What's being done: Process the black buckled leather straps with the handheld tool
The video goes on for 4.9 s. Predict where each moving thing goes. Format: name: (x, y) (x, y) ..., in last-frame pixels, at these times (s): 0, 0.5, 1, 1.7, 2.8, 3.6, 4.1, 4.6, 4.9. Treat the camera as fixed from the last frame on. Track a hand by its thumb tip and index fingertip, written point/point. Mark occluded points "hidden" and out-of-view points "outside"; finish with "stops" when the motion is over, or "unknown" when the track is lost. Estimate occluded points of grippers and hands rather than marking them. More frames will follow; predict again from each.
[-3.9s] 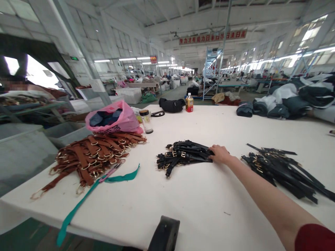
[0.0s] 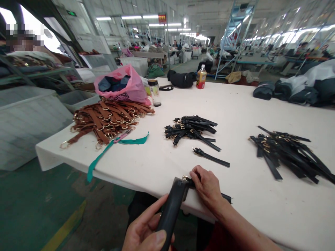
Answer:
black handheld electric trimmer: hidden (174, 209) (174, 210) (175, 210) hidden (171, 211) (162, 207) (172, 210) (175, 209)
black leather strap with gold buckle: (204, 188) (203, 187) (203, 187) (205, 188) (208, 189) (206, 188) (201, 182) (202, 185) (203, 187)
right hand: (192, 173)/(193, 177) (201, 190)/(196, 179) (201, 190)/(197, 177) (202, 190)/(199, 182) (205, 191)/(204, 183) (205, 190)/(201, 187) (203, 183)/(200, 186) (198, 188)/(197, 191) (198, 188)/(197, 190)

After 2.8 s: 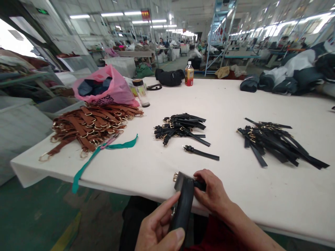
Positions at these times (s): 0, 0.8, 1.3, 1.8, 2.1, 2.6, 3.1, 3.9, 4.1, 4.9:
black handheld electric trimmer: hidden (160, 212) (149, 210) (161, 211) (164, 209) (166, 209) (170, 207) (150, 210) (146, 210) (153, 208)
black leather strap with gold buckle: (199, 185) (198, 184) (192, 179) (193, 182) (194, 183) (195, 183) (195, 183) (192, 183) stops
right hand: (197, 187)/(195, 179) (196, 186)/(193, 184) (194, 180)/(191, 183) (189, 185)/(189, 188) (190, 184)/(189, 187) (190, 185)/(190, 184) (191, 185)/(193, 183) (193, 187)/(188, 181) (193, 187)/(188, 179) (191, 188)/(191, 185)

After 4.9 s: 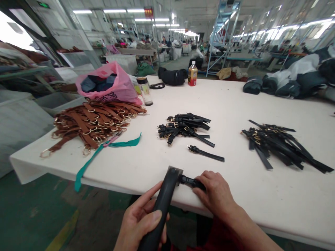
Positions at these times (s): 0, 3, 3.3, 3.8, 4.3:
black handheld electric trimmer: (162, 208) (174, 203) (180, 201) (179, 202) (179, 204)
black leather strap with gold buckle: (206, 153) (208, 178) (211, 181) stops
left hand: (162, 207)/(162, 182) (172, 211)/(172, 183) (180, 207)/(178, 182) stops
right hand: (196, 188)/(197, 185) (197, 179)/(194, 176) (199, 179)/(198, 177) (202, 181)/(198, 178) (198, 177)/(199, 180)

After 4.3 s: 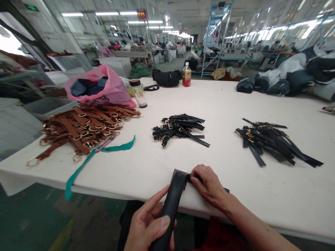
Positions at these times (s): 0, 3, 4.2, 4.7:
black handheld electric trimmer: (171, 208) (172, 201) hidden hidden
black leather strap with gold buckle: (205, 183) (205, 182) (202, 185) (199, 188)
left hand: (169, 212)/(169, 186) (172, 205)/(169, 182) unknown
right hand: (192, 178)/(193, 182) (199, 182)/(196, 178) (195, 187)/(189, 183) (193, 189)/(180, 177)

